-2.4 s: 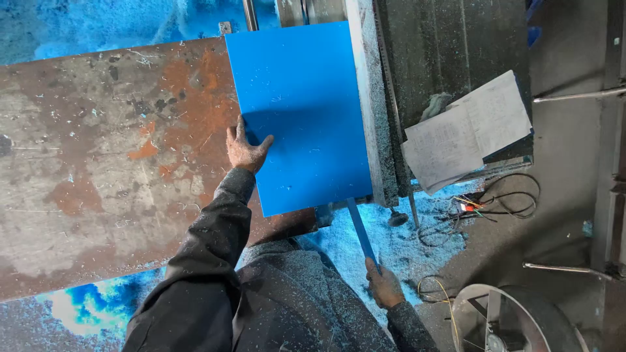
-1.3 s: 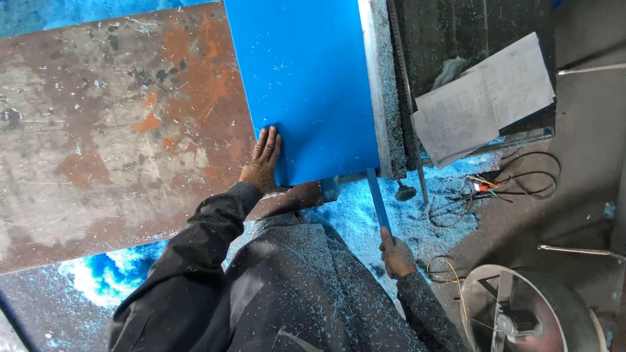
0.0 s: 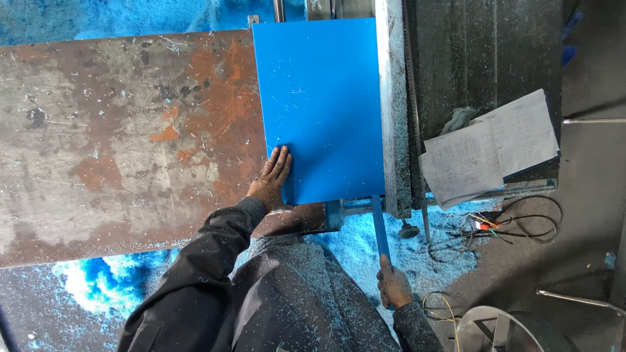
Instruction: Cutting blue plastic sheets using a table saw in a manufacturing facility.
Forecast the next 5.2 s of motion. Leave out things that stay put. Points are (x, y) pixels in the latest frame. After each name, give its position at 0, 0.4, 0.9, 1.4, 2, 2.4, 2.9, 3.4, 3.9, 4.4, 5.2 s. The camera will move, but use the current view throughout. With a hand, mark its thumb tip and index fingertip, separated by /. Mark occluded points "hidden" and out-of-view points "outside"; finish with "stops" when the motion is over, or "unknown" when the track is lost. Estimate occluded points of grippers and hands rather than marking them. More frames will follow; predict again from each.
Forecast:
blue plastic sheet: (321, 112) (318, 109) (315, 105) (313, 101) (311, 94) (303, 93) (303, 76) (303, 54) (299, 37) (301, 28) (301, 23)
blue push stick: (380, 235) (381, 231) (381, 226) (380, 222) (380, 217) (375, 211) (375, 197) (376, 178) (373, 159) (372, 145) (369, 130)
rusty sliding saw table: (137, 145) (137, 145) (134, 145) (134, 144) (131, 140) (124, 142) (123, 126) (121, 106) (120, 87) (128, 74) (138, 65)
left hand: (297, 210)/(288, 156) (297, 207)/(286, 154) (298, 205)/(285, 152) (296, 203)/(282, 149) (294, 197)/(281, 144) (294, 190)/(275, 139) (292, 178)/(273, 125) (290, 159)/(270, 105) (284, 145)/(264, 84) (281, 132)/(261, 63) (279, 111)/(259, 39)
right hand: (383, 258)/(379, 279) (385, 254)/(381, 276) (386, 250)/(383, 272) (385, 245)/(384, 269) (384, 240)/(383, 263) (378, 233)/(378, 258) (377, 221)/(380, 246) (377, 200)/(376, 225) (374, 181)/(373, 207) (372, 168)/(371, 194) (369, 152)/(369, 179)

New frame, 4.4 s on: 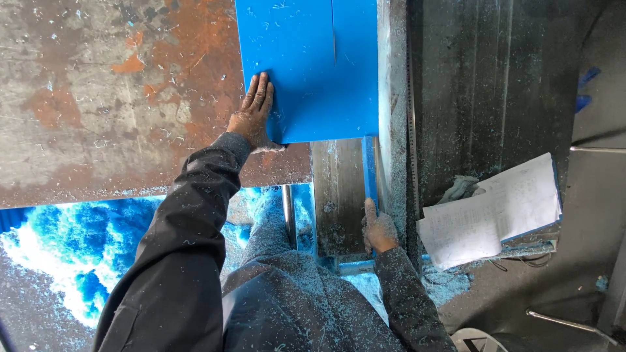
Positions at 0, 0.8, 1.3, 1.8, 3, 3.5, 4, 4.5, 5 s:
blue plastic sheet: (311, 57) (312, 52) (315, 44) (298, 48) (282, 46) (281, 99) (288, 104) (301, 172) (305, 185)
blue push stick: (370, 177) (369, 162) (371, 150) (374, 123) (334, 232) (326, 216) (336, 223) (389, 235) (399, 236)
rusty sliding saw table: (132, 88) (144, 80) (153, 69) (157, 74) (170, 98) stops
left hand: (281, 154)/(268, 85) (280, 133)/(269, 63) (281, 121)/(272, 45) (279, 110)/(272, 34) (330, 120)/(295, 68) (295, 195)/(273, 155) (240, 157)/(216, 153) (290, 241)/(289, 233) (270, 167)/(274, 174)
right hand: (368, 200)/(364, 224) (366, 184)/(363, 211) (368, 174)/(363, 199) (372, 144)/(366, 171) (340, 261)/(340, 279) (332, 246)/(333, 262) (338, 251)/(337, 265) (348, 256)/(353, 260) (353, 255)/(357, 261)

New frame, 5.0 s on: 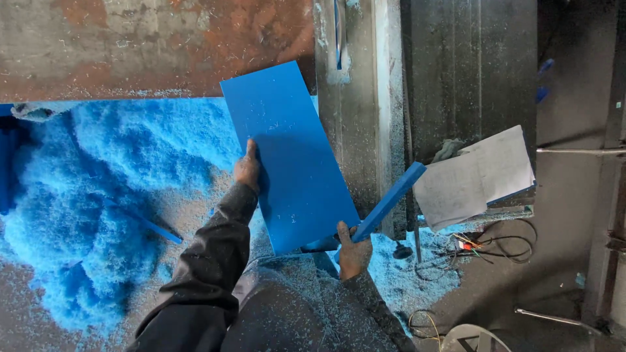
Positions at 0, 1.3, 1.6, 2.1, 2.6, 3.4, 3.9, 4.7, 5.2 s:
blue plastic sheet: (291, 158) (337, 142) (327, 136) (329, 125) (329, 119) (326, 110) (325, 111) (322, 103) (321, 99)
blue push stick: (389, 202) (368, 253) (363, 255) (357, 248) (358, 244) (359, 238) (361, 236) (363, 229) (363, 222)
left hand: (254, 141)/(260, 155) (317, 140)/(298, 137) (303, 150)/(284, 145) (308, 157)/(286, 138) (305, 207)/(287, 163) (304, 215)/(288, 165) (305, 213)/(288, 164) (305, 206)/(287, 160) (306, 198)/(284, 152)
right hand: (344, 226)/(350, 235) (352, 284)/(352, 285) (351, 286)/(353, 297) (363, 279)/(356, 293) (364, 274)/(358, 290) (364, 267)/(360, 285) (366, 264)/(364, 283) (366, 255)/(364, 275) (367, 248)/(365, 268)

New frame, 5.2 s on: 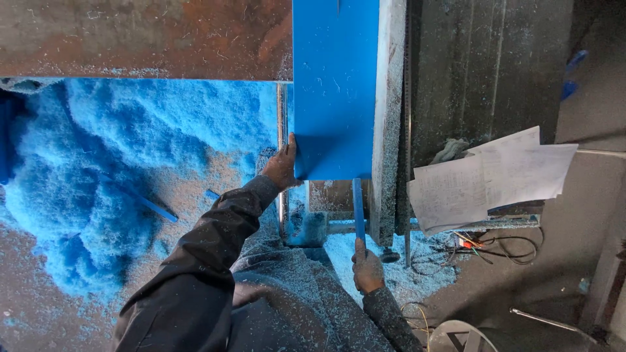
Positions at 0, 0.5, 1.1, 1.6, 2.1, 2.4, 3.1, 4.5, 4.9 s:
blue plastic sheet: (335, 84) (334, 73) (337, 60) (338, 52) (341, 39) (340, 34) (338, 26) outside (255, 35)
blue push stick: (359, 215) (359, 200) (358, 185) (357, 172) (360, 154) (361, 146) (360, 137) (390, 97) (336, 194)
left hand: (305, 183)/(290, 133) (301, 168)/(299, 126) (300, 152)/(301, 109) (300, 134)/(304, 88) (302, 118)/(307, 65) (301, 111)/(306, 57) (298, 78)/(305, 40) (265, 43)/outside (253, 121)/(221, 72)
right hand: (359, 241)/(354, 261) (357, 226)/(353, 247) (356, 209)/(350, 232) (354, 195)/(350, 215) (356, 179)/(352, 202) (357, 171)/(352, 195) (359, 167)/(350, 186) (389, 117)/(373, 146) (316, 231)/(322, 238)

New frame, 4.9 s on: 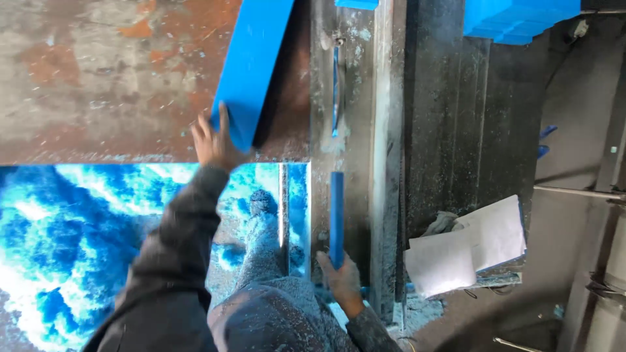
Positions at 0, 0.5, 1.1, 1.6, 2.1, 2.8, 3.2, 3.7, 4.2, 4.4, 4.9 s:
blue plastic sheet: (252, 66) (282, 192) (305, 225) (343, 205) (352, 192) (347, 188) (355, 181) (349, 177) (349, 173) (350, 175) (347, 169)
blue push stick: (336, 219) (329, 246) (371, 281) (369, 310) (363, 310) (356, 308) (355, 305) (355, 304) (357, 297) (356, 298) (354, 290)
left hand: (252, 149)/(220, 104) (312, 285)/(283, 238) (287, 209)/(283, 193) (336, 198)/(318, 192) (343, 188)/(328, 182) (336, 210)/(326, 191) (344, 208)/(332, 184) (347, 236)/(350, 197) (349, 240)/(360, 195) (349, 216)/(361, 196) (349, 219)/(358, 194)
right hand: (318, 257)/(324, 263) (301, 302)/(314, 267) (333, 331)/(350, 315) (352, 344)/(355, 341) (348, 344)/(350, 342) (356, 345)/(352, 351) (356, 341)/(352, 348) (361, 342)/(353, 350) (360, 331)/(351, 344) (359, 331)/(351, 344) (357, 323)/(351, 335)

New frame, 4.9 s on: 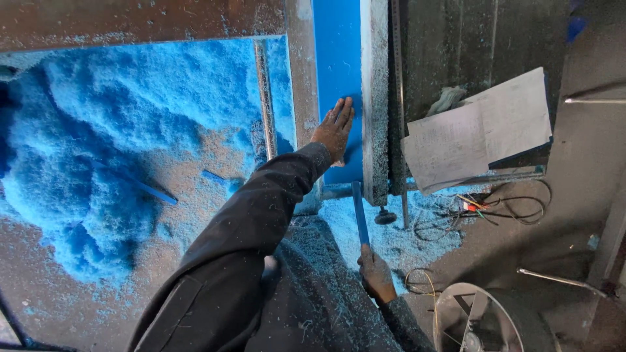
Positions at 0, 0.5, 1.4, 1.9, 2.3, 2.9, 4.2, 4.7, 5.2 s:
blue plastic sheet: (339, 86) (337, 74) (336, 67) (340, 58) (339, 48) (339, 35) outside outside outside
blue push stick: (360, 218) (358, 210) (359, 203) (360, 193) (357, 184) (360, 170) (358, 132) (350, 120) (342, 114)
left hand: (347, 140)/(354, 110) (343, 125)/(351, 101) (342, 118)/(350, 93) (343, 138)/(326, 92) (339, 145)/(317, 116) (340, 130)/(317, 101) (296, 152)/(287, 132) outside outside
right hand: (364, 247)/(361, 263) (360, 238)/(357, 258) (360, 231)/(357, 251) (359, 221)/(354, 241) (358, 209)/(352, 230) (359, 194)/(355, 215) (352, 154)/(351, 177) (348, 141)/(346, 165) (343, 138)/(339, 161)

